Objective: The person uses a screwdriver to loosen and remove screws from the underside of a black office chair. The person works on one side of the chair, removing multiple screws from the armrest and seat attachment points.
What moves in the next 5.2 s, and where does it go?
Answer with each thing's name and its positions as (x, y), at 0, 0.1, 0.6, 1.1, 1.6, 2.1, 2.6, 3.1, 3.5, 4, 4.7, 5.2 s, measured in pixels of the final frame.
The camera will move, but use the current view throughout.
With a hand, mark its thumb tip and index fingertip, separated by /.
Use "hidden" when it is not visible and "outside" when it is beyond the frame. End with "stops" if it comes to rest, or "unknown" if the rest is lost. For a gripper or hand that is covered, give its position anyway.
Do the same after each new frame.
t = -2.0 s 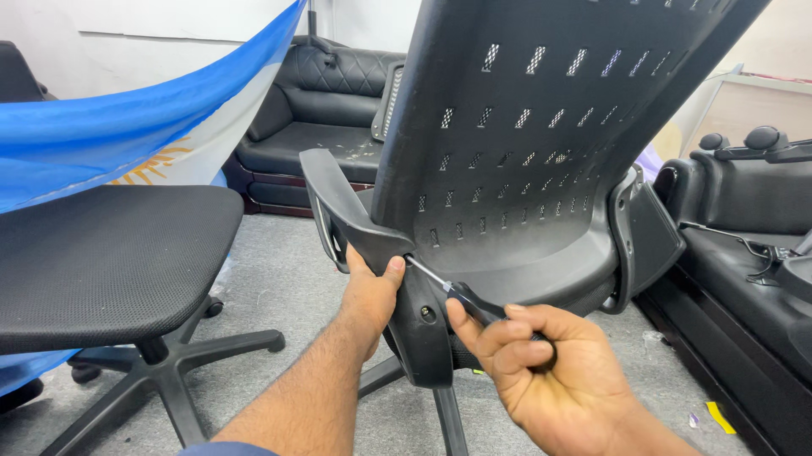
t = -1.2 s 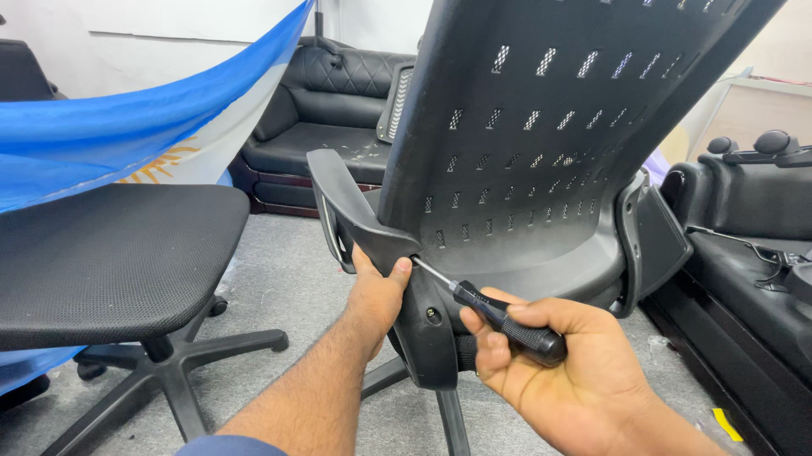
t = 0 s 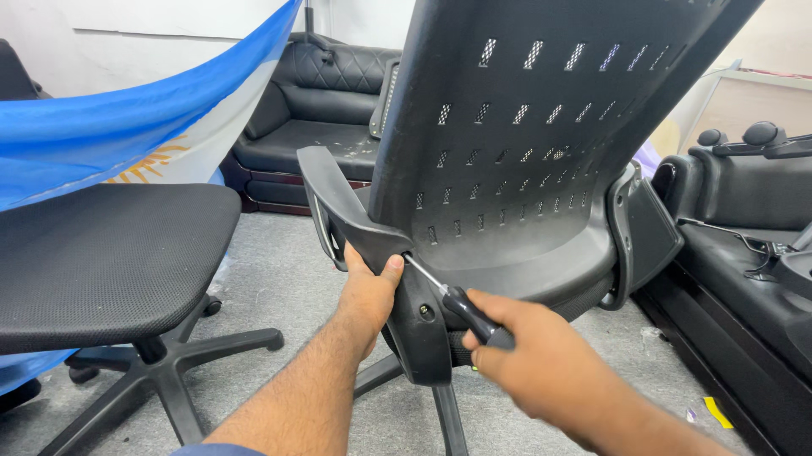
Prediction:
black-handled screwdriver: (461, 305) (457, 308) (484, 298) (457, 304) (458, 318) (469, 316) (481, 317) (465, 313) (484, 307) (459, 323) (465, 320) (487, 311)
right hand: (486, 362)/(475, 323) (500, 359)/(489, 313) (511, 297)/(472, 306) (466, 322)/(442, 314) (483, 326)/(460, 308) (488, 334)/(467, 330) (528, 315)/(475, 326) (488, 350)/(480, 303) (511, 310)/(483, 290) (490, 365)/(482, 318) (482, 378)/(468, 319) (522, 309)/(486, 317)

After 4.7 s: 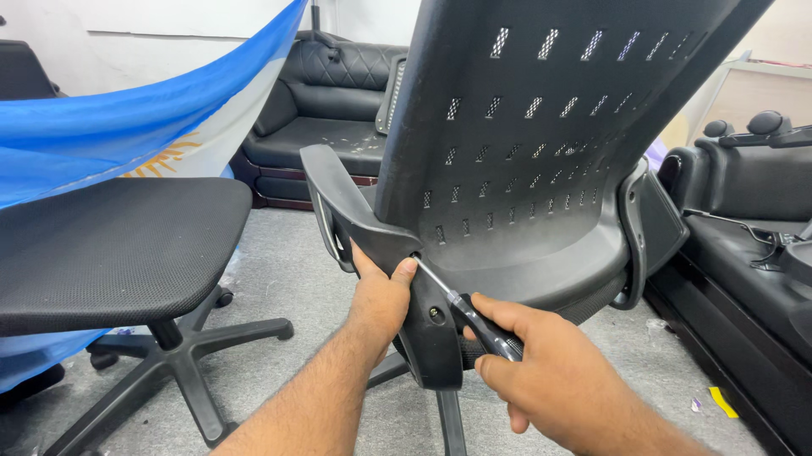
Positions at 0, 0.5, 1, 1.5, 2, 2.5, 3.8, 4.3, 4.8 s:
black-handled screwdriver: (469, 314) (492, 305) (481, 308) (476, 304) (473, 303) (483, 305) (460, 299) (480, 302) (469, 306)
right hand: (487, 372)/(473, 314) (527, 303)/(491, 311) (507, 324)/(480, 306) (493, 308)/(474, 317) (487, 330)/(485, 308) (506, 316)/(478, 320) (465, 339)/(452, 305) (501, 292)/(484, 312) (457, 318)/(448, 301)

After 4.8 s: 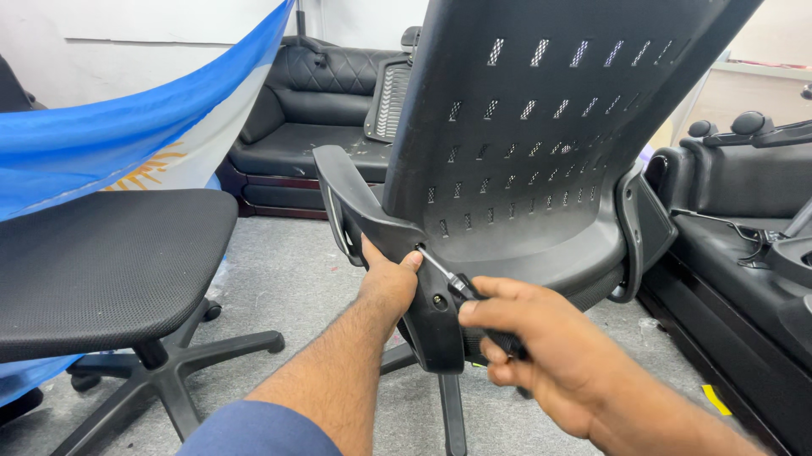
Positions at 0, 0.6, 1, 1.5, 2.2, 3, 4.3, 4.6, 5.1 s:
left hand: (415, 258)/(360, 233) (416, 261)/(361, 235) (415, 260)/(358, 232) (415, 260)/(360, 232) (461, 256)/(461, 279) (442, 255)/(443, 266) (434, 254)/(442, 266) stops
right hand: (457, 305)/(447, 290) (477, 303)/(462, 284) (518, 290)/(481, 296) (483, 328)/(475, 290) (482, 333)/(469, 288) (477, 305)/(477, 294) (488, 291)/(473, 289) (492, 298)/(464, 292) (508, 293)/(477, 303)

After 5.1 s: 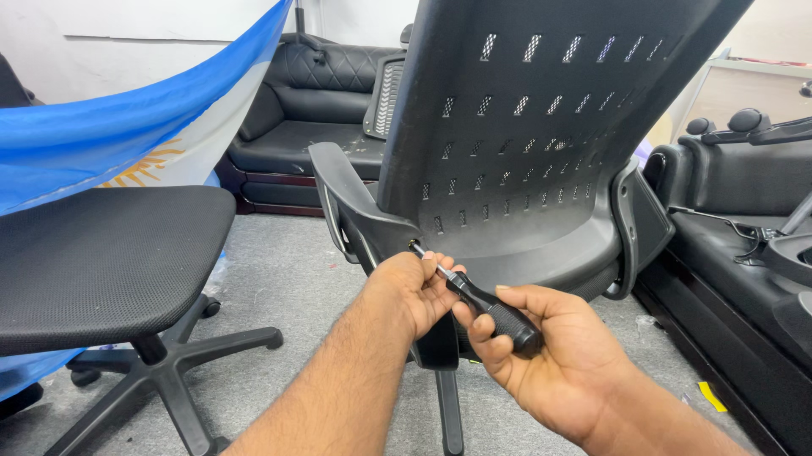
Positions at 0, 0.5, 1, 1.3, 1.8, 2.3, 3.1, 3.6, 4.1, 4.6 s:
black-handled screwdriver: (473, 295) (466, 291) (463, 292) (467, 296) (460, 297) (454, 294) (456, 291) (461, 294) (455, 305) (459, 302)
left hand: (427, 256)/(441, 261) (429, 255)/(439, 257) (426, 254)/(439, 258) (425, 252)/(438, 255) (424, 255)/(434, 255) (413, 253)/(433, 255) (416, 251)/(434, 254) (419, 253)/(434, 253) (453, 270)/(449, 305) (447, 279)/(453, 302)
right hand: (504, 292)/(473, 301) (462, 322)/(458, 293) (466, 330)/(475, 303) (502, 286)/(468, 302) (453, 329)/(452, 299) (447, 318)/(440, 296) (468, 293)/(443, 287) (483, 291)/(464, 299) (462, 312)/(446, 307) (466, 312)/(455, 302)

